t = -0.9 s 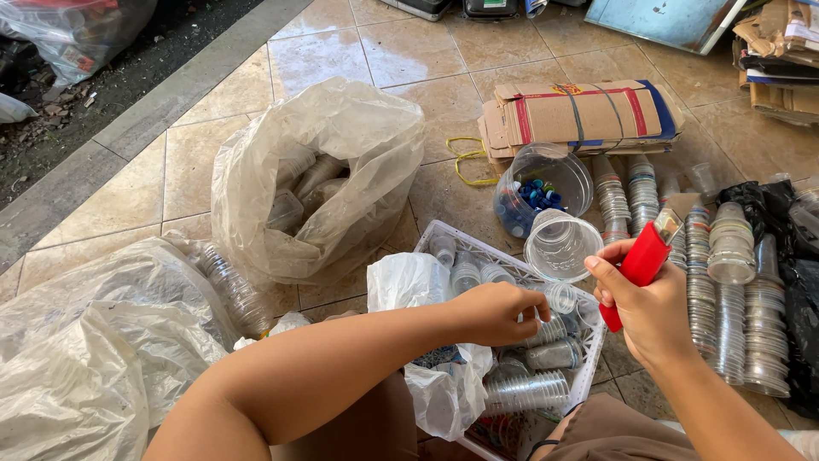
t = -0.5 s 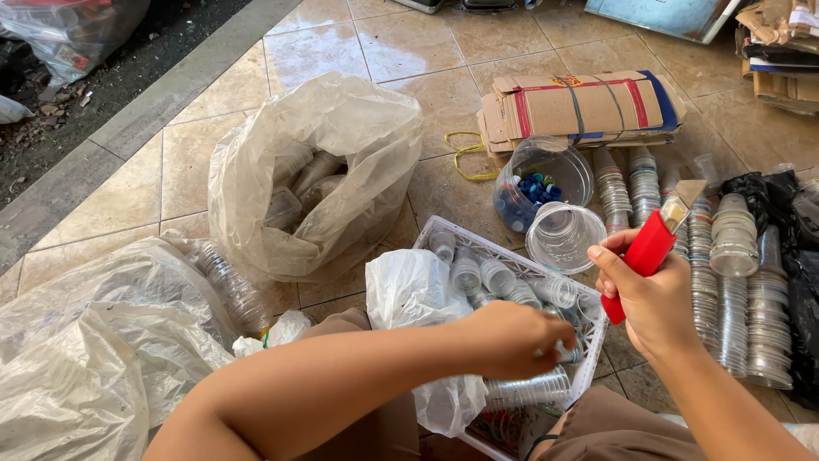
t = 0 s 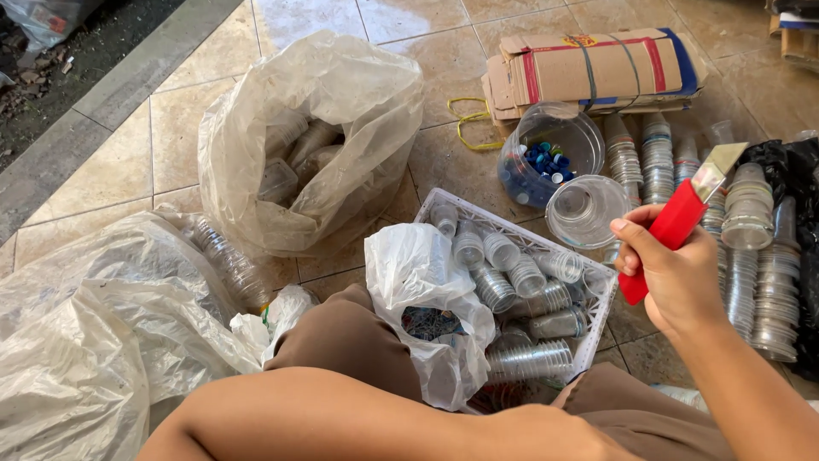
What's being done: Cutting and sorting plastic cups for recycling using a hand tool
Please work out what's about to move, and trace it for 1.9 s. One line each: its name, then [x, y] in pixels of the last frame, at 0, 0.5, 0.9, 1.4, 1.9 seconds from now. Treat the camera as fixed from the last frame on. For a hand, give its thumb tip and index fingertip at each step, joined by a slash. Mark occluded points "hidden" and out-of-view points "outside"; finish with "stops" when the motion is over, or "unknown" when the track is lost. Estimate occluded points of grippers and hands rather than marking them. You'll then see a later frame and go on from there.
red utility knife: [674, 223] [664, 222] [658, 223] stops
clear plastic cup: [587, 213] [580, 217] [574, 220] stops
left hand: outside outside outside outside outside/[633, 450]
right hand: [620, 228]/[632, 224] [614, 232]/[625, 227] [608, 235]/[619, 228] stops

